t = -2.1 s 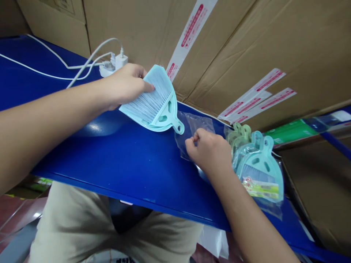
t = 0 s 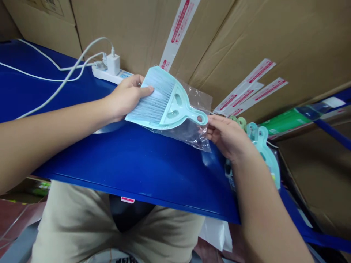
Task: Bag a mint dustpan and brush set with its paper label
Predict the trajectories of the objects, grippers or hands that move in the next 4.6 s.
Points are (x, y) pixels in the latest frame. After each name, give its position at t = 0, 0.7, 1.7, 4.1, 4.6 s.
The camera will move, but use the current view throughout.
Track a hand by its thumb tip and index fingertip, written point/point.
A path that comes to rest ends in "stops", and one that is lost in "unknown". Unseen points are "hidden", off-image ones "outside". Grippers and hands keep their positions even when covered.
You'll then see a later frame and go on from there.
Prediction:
mint dustpan and brush set: (165, 102) (173, 109) (182, 117) (178, 125) (178, 125)
clear plastic bag: (188, 117) (185, 117) (177, 118) (175, 126) (175, 126)
yellow-green paper label: (136, 109) (136, 109) (136, 109) (152, 111) (152, 113)
left hand: (154, 93)/(150, 88) (153, 89)/(155, 93) (140, 93)/(140, 93) (153, 106)/(152, 99) (152, 105)/(151, 101)
right hand: (197, 120)/(201, 122) (203, 114)/(206, 118) (212, 122)/(215, 116) unknown

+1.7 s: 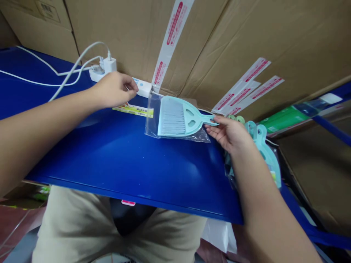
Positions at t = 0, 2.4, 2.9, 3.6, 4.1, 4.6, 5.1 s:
mint dustpan and brush set: (179, 118) (176, 126) (176, 126) (176, 126) (176, 126) (174, 126) (171, 122)
clear plastic bag: (174, 119) (173, 127) (173, 127) (173, 127) (173, 127) (172, 127) (168, 127)
yellow-green paper label: (134, 110) (149, 112) (149, 115) (144, 103) (138, 110) (137, 115) (136, 118)
left hand: (137, 96)/(137, 96) (150, 108)/(149, 101) (148, 107)/(148, 103) (144, 95)/(145, 82) (147, 105)/(144, 98) unknown

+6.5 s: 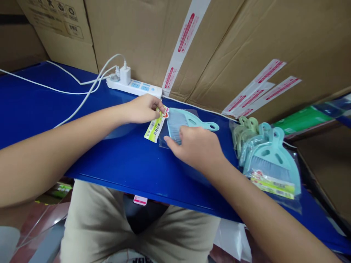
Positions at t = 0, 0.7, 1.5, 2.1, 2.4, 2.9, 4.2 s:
yellow-green paper label: (157, 125) (157, 129) (171, 128) (172, 120) (177, 123) (181, 125) (181, 126)
left hand: (159, 120)/(164, 117) (164, 123)/(168, 123) (171, 122)/(170, 111) (168, 121)/(170, 108) (172, 121)/(171, 112) (175, 126)/(174, 115) (173, 128)/(173, 119)
right hand: (167, 137)/(178, 141) (174, 132)/(175, 136) (188, 121)/(187, 132) (213, 111)/(214, 126) (209, 113)/(213, 127) (208, 117)/(214, 126) (213, 126)/(217, 130)

